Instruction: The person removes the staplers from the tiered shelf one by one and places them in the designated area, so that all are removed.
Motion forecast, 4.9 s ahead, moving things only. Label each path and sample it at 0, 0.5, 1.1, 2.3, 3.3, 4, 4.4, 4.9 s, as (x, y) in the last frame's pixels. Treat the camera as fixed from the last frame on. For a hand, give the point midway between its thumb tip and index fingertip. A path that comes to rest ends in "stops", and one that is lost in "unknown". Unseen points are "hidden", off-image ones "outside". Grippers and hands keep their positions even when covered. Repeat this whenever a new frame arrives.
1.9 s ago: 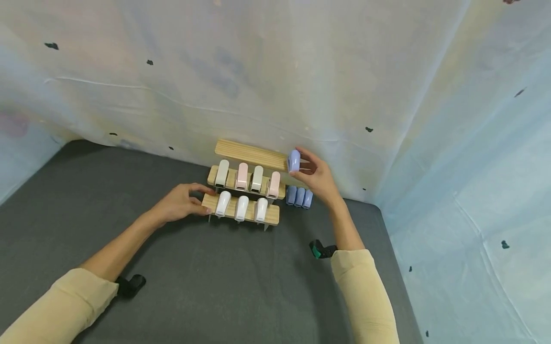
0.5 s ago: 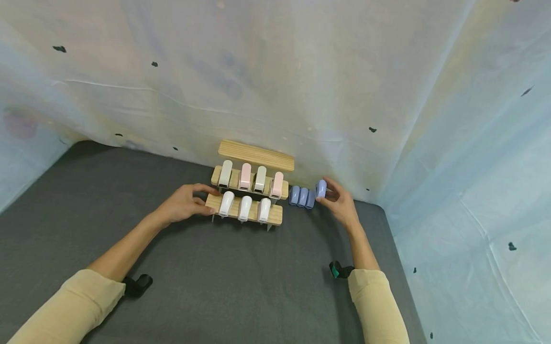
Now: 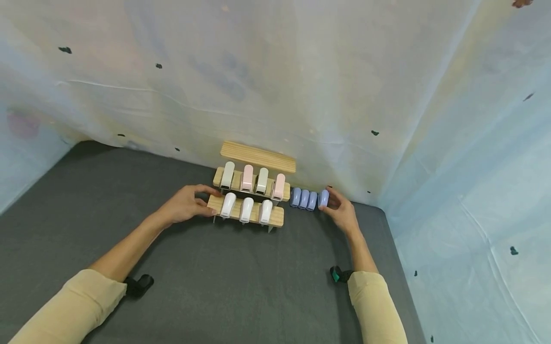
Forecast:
right hand: (318, 198) (315, 201) (313, 202) (311, 194) (295, 194) (281, 188) (275, 186) (273, 184)

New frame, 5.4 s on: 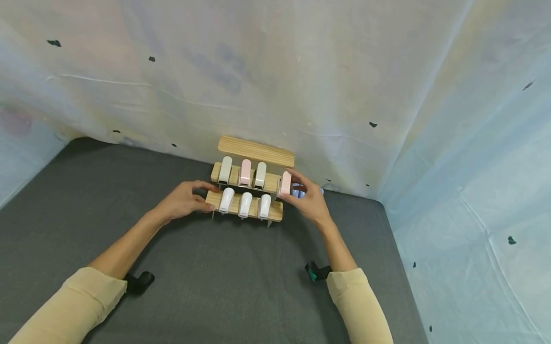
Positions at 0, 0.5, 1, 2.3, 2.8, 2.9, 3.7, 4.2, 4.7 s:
pink mini stapler: (285, 184) (294, 187) (302, 196) (295, 210) stops
right hand: (278, 182) (288, 186) (297, 195) (291, 209) (290, 209) (291, 209) (296, 202) (291, 192) (278, 184)

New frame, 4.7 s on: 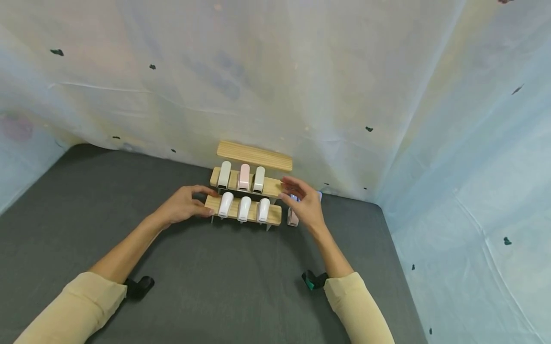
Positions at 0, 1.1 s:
right hand: (276, 187) (255, 178)

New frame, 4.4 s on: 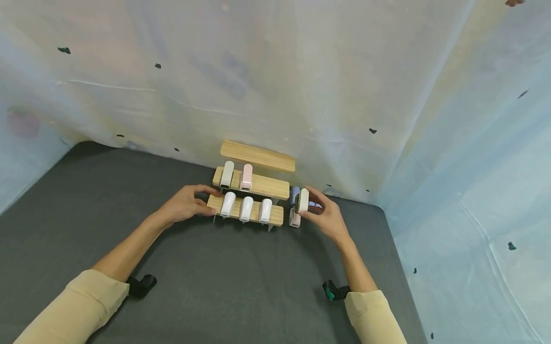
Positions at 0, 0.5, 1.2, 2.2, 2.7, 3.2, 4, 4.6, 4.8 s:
cream mini stapler: (302, 201) (311, 207) (310, 215) stops
right hand: (298, 200) (305, 207) (305, 215) (301, 217) (301, 216) (306, 209) (292, 210) (280, 213) (276, 213)

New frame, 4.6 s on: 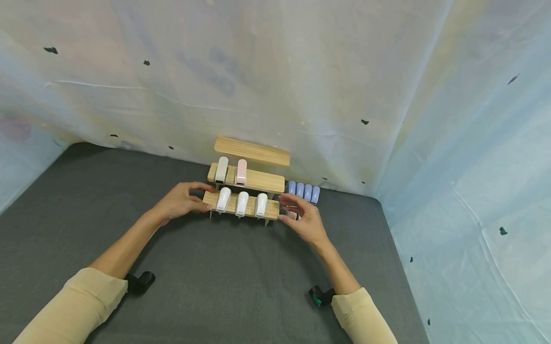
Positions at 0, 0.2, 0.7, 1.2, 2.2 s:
right hand: (275, 207) (271, 208) (266, 207) (264, 199) (247, 176)

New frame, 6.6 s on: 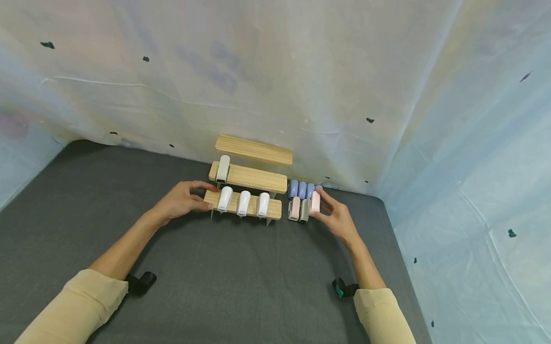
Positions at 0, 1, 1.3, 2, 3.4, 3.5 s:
pink mini stapler: (315, 203) (316, 210) (313, 211) (314, 212) (313, 219) (313, 219)
right hand: (309, 201) (310, 208) (308, 210) (308, 210) (284, 181) (279, 179)

